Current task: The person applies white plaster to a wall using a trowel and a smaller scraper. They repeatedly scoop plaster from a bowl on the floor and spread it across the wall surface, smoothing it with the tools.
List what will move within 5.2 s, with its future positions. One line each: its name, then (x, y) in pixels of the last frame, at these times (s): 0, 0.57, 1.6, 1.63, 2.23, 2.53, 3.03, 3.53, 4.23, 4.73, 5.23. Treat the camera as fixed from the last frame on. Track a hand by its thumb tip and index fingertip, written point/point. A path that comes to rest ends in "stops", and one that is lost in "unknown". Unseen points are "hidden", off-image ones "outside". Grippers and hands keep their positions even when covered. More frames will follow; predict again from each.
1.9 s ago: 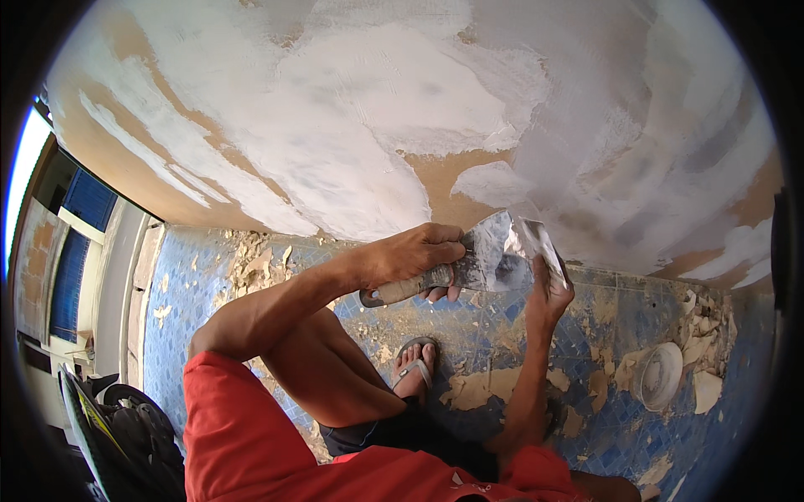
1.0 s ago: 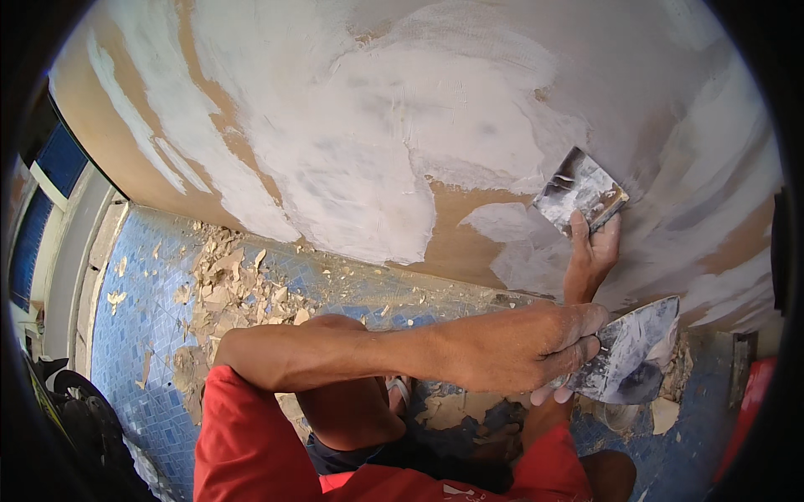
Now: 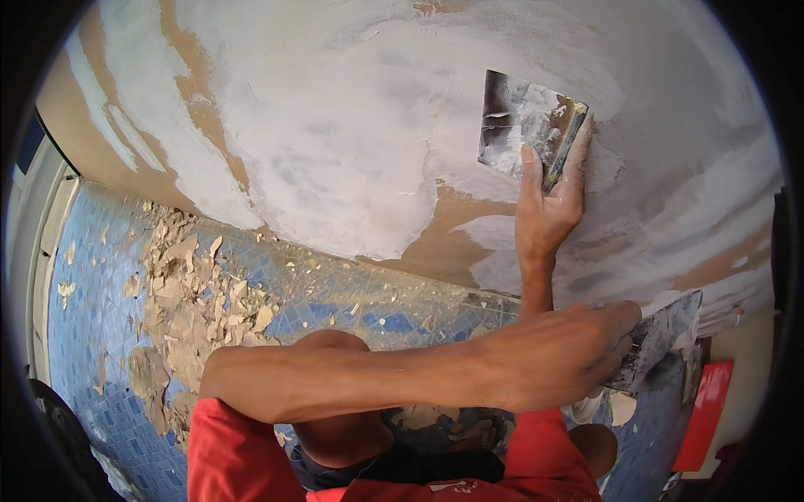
putty knife with handle: (643, 348) (645, 348) (496, 247) (497, 252) (391, 277) (502, 404) (434, 436) (439, 436) (446, 437) (448, 439) (447, 449)
rectangular metal plaster scraper: (533, 129) (540, 119) (552, 254) (547, 255) (581, 222) (559, 135) (492, 146) (449, 100) (549, 145) (531, 103) (565, 115)
left hand: (622, 351)/(609, 343) (614, 354)/(604, 348) (494, 275)/(489, 245) (491, 280)/(489, 246) (373, 326)/(387, 280) (458, 426)/(486, 389) (393, 441)/(433, 423) (404, 448)/(433, 434) (406, 441)/(445, 427) (406, 439)/(439, 427) (412, 449)/(436, 438)
right hand: (538, 149)/(592, 122) (525, 145)/(579, 111) (565, 266)/(557, 251) (561, 267)/(553, 253) (588, 251)/(586, 226) (574, 171)/(574, 139) (510, 168)/(471, 144) (469, 123)/(422, 101) (564, 161)/(526, 135) (541, 130)/(517, 90) (563, 150)/(541, 109)

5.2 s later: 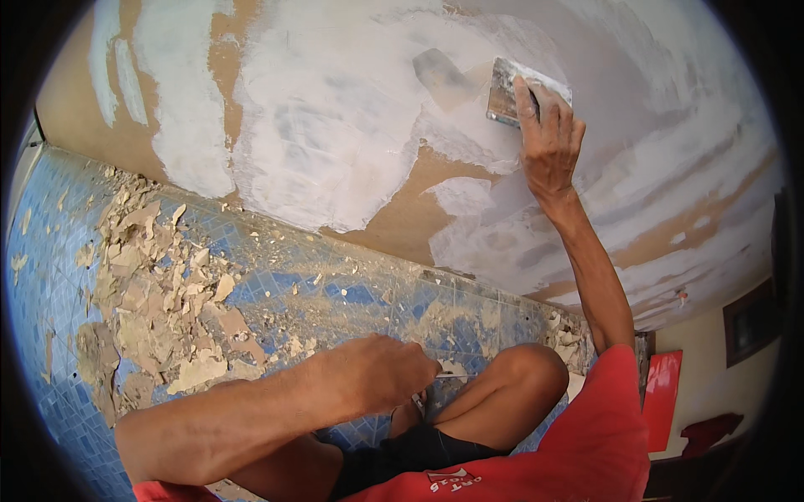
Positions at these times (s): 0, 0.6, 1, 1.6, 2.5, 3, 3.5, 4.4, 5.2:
putty knife with handle: (446, 374) hidden hidden hidden hidden hidden (350, 333) (302, 337) (305, 342)
rectangular metal plaster scraper: (528, 95) (465, 128) (457, 160) (440, 126) (463, 159) (476, 124) (506, 121) (489, 106) (490, 97)
left hand: (414, 376)/(432, 368) (412, 379)/(422, 373) (413, 382)/(416, 378) (409, 386)/(403, 383) (398, 384)/(397, 382) (401, 376)/(406, 374) (312, 341)/(334, 330) (263, 346)/(289, 335) (265, 351)/(291, 336)
right hand: (524, 121)/(512, 88) (473, 146)/(446, 121) (467, 173)/(438, 151) (448, 140)/(419, 117) (467, 169)/(445, 145) (487, 141)/(455, 115) (504, 149)/(515, 109) (475, 132)/(497, 95) (480, 126)/(502, 85)

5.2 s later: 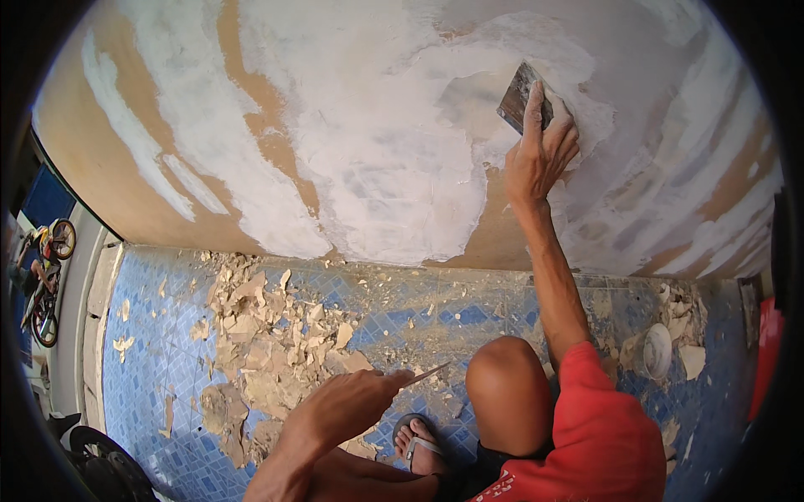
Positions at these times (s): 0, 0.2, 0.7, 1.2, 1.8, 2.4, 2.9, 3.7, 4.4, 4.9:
putty knife with handle: (420, 376) (419, 376) (426, 379) (426, 382) (435, 379) (438, 377) (429, 352) (455, 339) (473, 329) (485, 320)
rectangular metal plaster scraper: (526, 100) (464, 113) (554, 109) (481, 198) (487, 237) (497, 278) (503, 304) (513, 306) (519, 283) (522, 281)
left hand: (383, 390)/(407, 373) (381, 392)/(405, 374) (383, 400)/(417, 379) (384, 403)/(413, 380) (395, 393)/(421, 378) (406, 390)/(418, 384) (427, 354)/(428, 368) (449, 336)/(447, 350) (464, 323)/(466, 340) (478, 317)/(481, 331)
right hand: (530, 131)/(531, 86) (468, 137)/(460, 101) (558, 140)/(550, 96) (485, 202)/(468, 178) (496, 243)/(477, 225) (505, 281)/(496, 273) (508, 323)/(503, 309) (512, 312)/(501, 295) (521, 299)/(506, 276) (528, 284)/(518, 268)

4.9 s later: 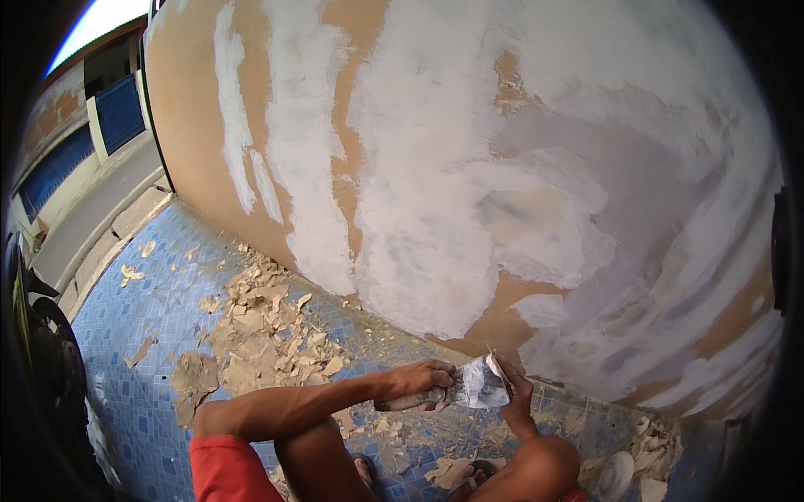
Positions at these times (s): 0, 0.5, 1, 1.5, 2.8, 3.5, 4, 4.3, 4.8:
putty knife with handle: (455, 387) (463, 357) (440, 346) (450, 368) (454, 378) (451, 384) (424, 369) (465, 365) (531, 380)
rectangular metal plaster scraper: (501, 371) (510, 360) (535, 310) (426, 75) (481, 111) (434, 108) (496, 303) (519, 350) (578, 375)
left hand: (450, 382)/(449, 395) (452, 369)/(463, 358) (425, 363)/(448, 337) (435, 374)/(450, 370) (434, 381)/(440, 384) (433, 384)/(439, 383) (411, 370)/(408, 369) (459, 360)/(449, 373) (534, 373)/(527, 385)
right hand: (505, 376)/(501, 359) (504, 374)/(501, 356) (541, 321)/(532, 304) (447, 71)/(418, 66) (495, 122)/(467, 110) (443, 119)/(420, 100) (508, 312)/(500, 296) (531, 345)/(521, 331) (577, 386)/(592, 373)

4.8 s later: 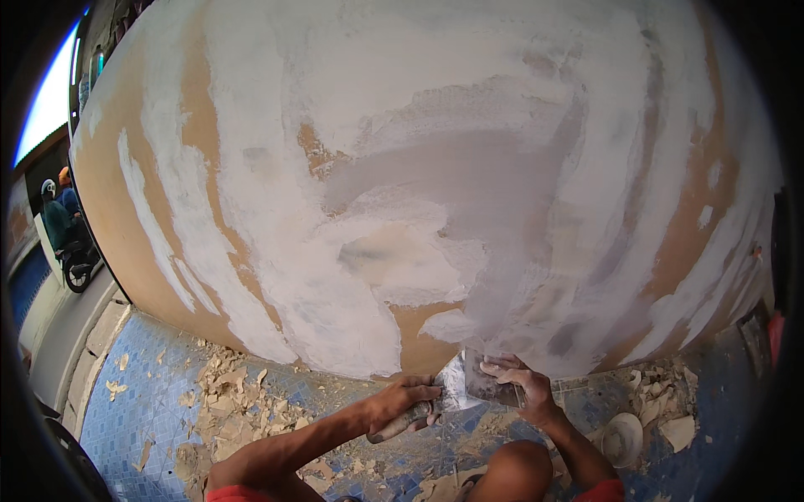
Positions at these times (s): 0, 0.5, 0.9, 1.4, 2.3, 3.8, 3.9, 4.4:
putty knife with handle: (437, 397) (428, 403) (418, 401) (425, 399) (459, 410) (536, 387) (534, 377) (572, 306)
rectangular metal plaster scraper: (490, 378) (484, 385) (485, 372) (474, 378) (500, 396) (592, 416) (628, 400) (716, 80)
left hand: (436, 390)/(436, 402) (428, 394)/(432, 404) (415, 392)/(423, 398) (418, 393)/(424, 399) (455, 402)/(459, 410) (516, 389)/(548, 386) (511, 382)/(539, 373) (556, 309)/(562, 303)
right hand: (497, 387)/(502, 373) (497, 388)/(491, 373) (488, 382)/(483, 363) (487, 390)/(472, 372) (503, 407)/(500, 386) (590, 426)/(591, 410) (631, 406)/(631, 389) (726, 104)/(722, 98)

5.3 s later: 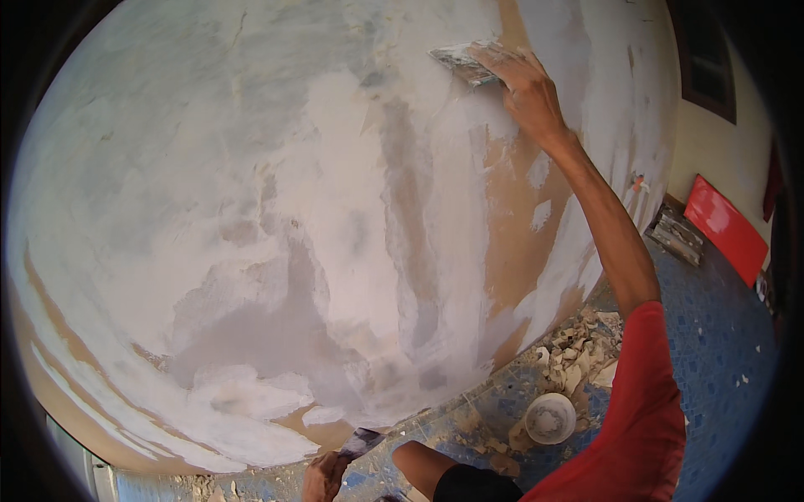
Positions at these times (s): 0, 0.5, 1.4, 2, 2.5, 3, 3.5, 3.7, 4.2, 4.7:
putty knife with handle: (353, 449) (355, 441) (337, 466) (334, 476) (346, 474) (366, 470) (358, 477) (351, 478) (360, 462) (348, 461)
rectangular metal plaster scraper: (469, 64) (485, 67) (445, 150) (451, 138) (487, 354) (453, 134) (479, 368) (536, 375) (546, 456) (534, 442)
left hand: (344, 458)/(347, 456) (350, 453)/(344, 455) (342, 473)/(355, 471) (334, 484)/(347, 486) (347, 482)/(360, 484) (365, 478)/(377, 479) (357, 485)/(369, 487) (353, 487)/(364, 488) (378, 470)/(369, 475) (362, 469)/(360, 475)
right hand: (511, 81)/(476, 51) (508, 106)/(492, 73) (460, 172)/(441, 140) (475, 160)/(450, 133) (504, 356)/(492, 346) (493, 153)/(461, 127) (501, 360)/(484, 355) (544, 380)/(545, 380) (553, 455)/(550, 456) (538, 443)/(535, 443)

